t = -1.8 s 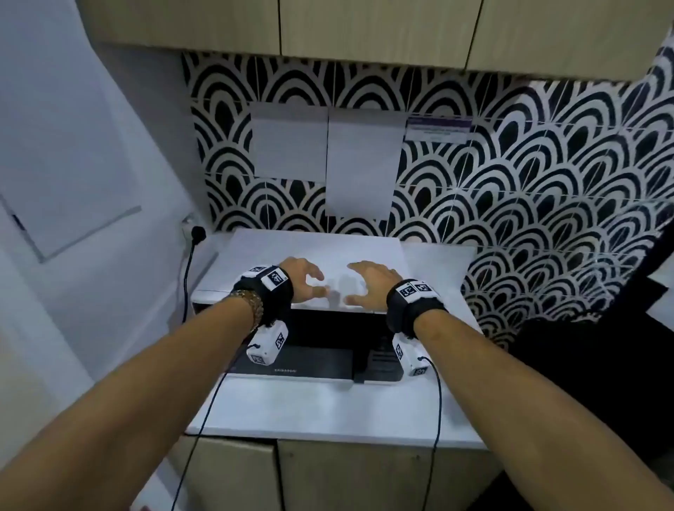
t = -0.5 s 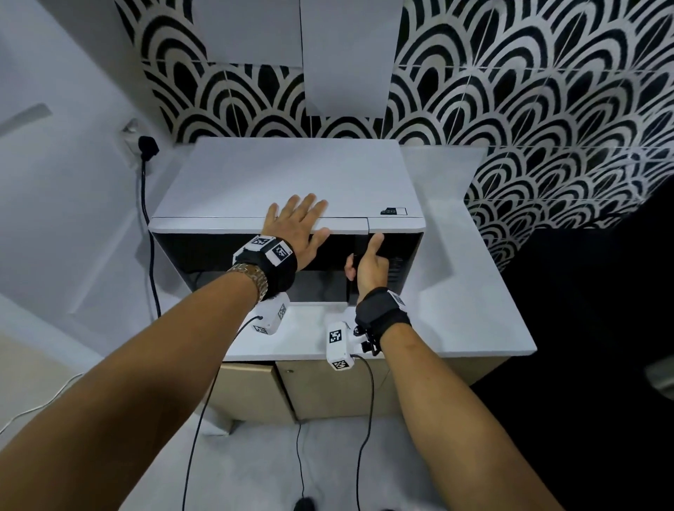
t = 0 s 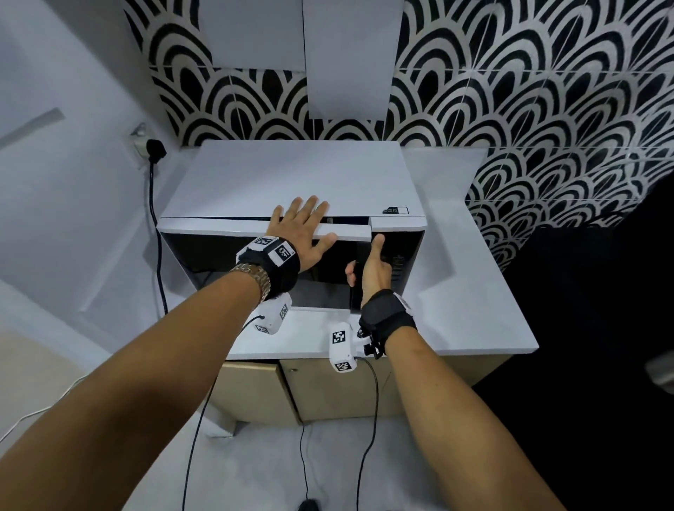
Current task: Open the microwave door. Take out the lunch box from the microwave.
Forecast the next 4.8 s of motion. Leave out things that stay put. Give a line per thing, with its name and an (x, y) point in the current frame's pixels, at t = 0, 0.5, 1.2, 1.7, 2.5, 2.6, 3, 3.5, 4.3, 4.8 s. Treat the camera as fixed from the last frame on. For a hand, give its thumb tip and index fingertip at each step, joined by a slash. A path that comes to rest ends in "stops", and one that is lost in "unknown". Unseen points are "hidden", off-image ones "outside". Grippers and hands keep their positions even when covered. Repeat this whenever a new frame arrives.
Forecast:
white-edged black glass microwave door: (272, 263) (271, 264) (256, 282) (237, 305) (166, 328) (161, 333) (137, 352) stops
left hand: (334, 235)/(324, 202) (336, 235)/(325, 204) (338, 269)/(324, 242) (335, 344)/(298, 297) (234, 403)/(174, 362) (249, 404)/(189, 355) (279, 356)/(260, 332) (282, 262)/(281, 266) (296, 248)/(295, 253) (279, 249)/(279, 258)
right hand: (383, 236)/(349, 265) (374, 203)/(380, 189) (374, 207)/(378, 189) (373, 207)/(379, 190) (369, 205)/(377, 194) (370, 205)/(378, 195) (371, 207)/(377, 193) (373, 206)/(377, 189) (373, 206)/(376, 189) (318, 253)/(317, 251)

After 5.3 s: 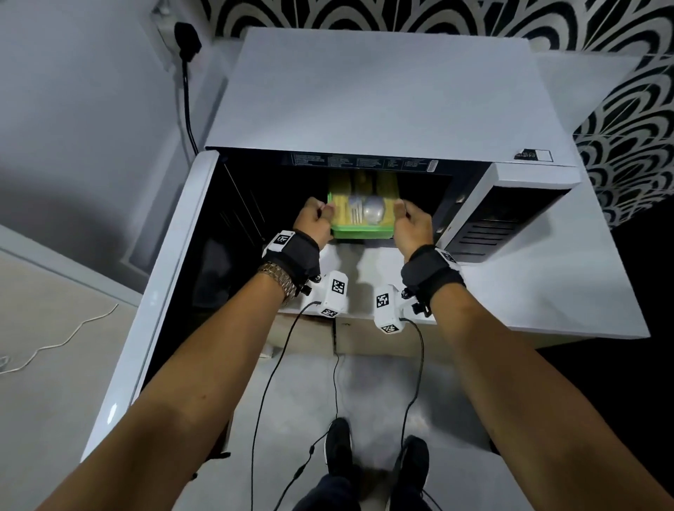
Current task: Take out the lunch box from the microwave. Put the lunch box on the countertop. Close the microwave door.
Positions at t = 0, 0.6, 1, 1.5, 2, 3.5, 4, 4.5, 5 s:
green and yellow lunch box with cutlery in its lid: (363, 204) (373, 239) (383, 257) (448, 303) (531, 310) (547, 236) (556, 236) stops
left hand: (333, 204)/(328, 215) (323, 180)/(311, 192) (323, 222)/(334, 229) (392, 274)/(398, 265) (483, 290)/(484, 278) (528, 235)/(506, 214) (555, 250)/(515, 217) (521, 290)/(495, 256) (405, 345)/(374, 311)
right hand: (395, 203)/(392, 205) (429, 242)/(411, 238) (451, 262)/(433, 261) (514, 309)/(500, 312) (600, 299)/(584, 304) (614, 235)/(598, 244) (642, 237)/(635, 234) (562, 267)/(555, 265) (428, 300)/(422, 298)

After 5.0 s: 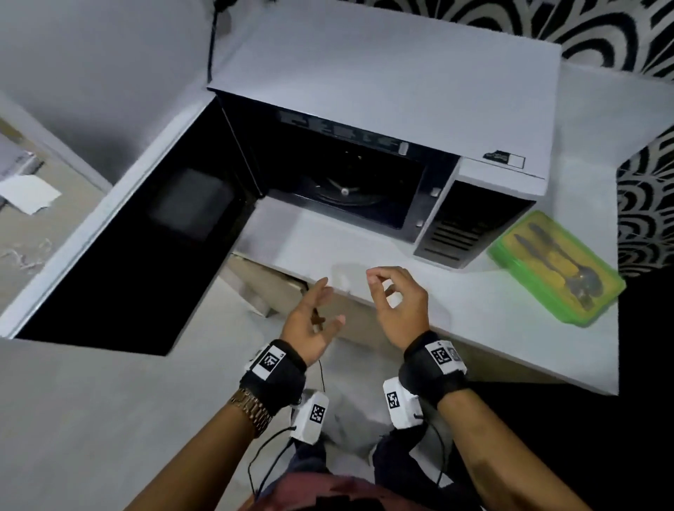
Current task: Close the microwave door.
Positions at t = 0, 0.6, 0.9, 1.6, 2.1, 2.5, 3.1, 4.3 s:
white-edged black glass microwave door: (153, 232) (153, 232) (218, 215) (285, 213) (309, 184) (316, 178) (312, 175) (305, 181)
left hand: (341, 316)/(325, 279) (250, 366)/(239, 334) (244, 383)/(242, 358) (290, 370)/(285, 337) (413, 272)/(381, 292) (434, 240)/(419, 231) (441, 228)/(429, 218) (420, 233)/(420, 194)
right hand: (373, 280)/(367, 277) (53, 313)/(56, 252) (50, 337)/(54, 285) (271, 316)/(284, 269) (440, 189)/(438, 169) (492, 172)/(492, 147) (493, 171)/(495, 146) (471, 208)/(510, 154)

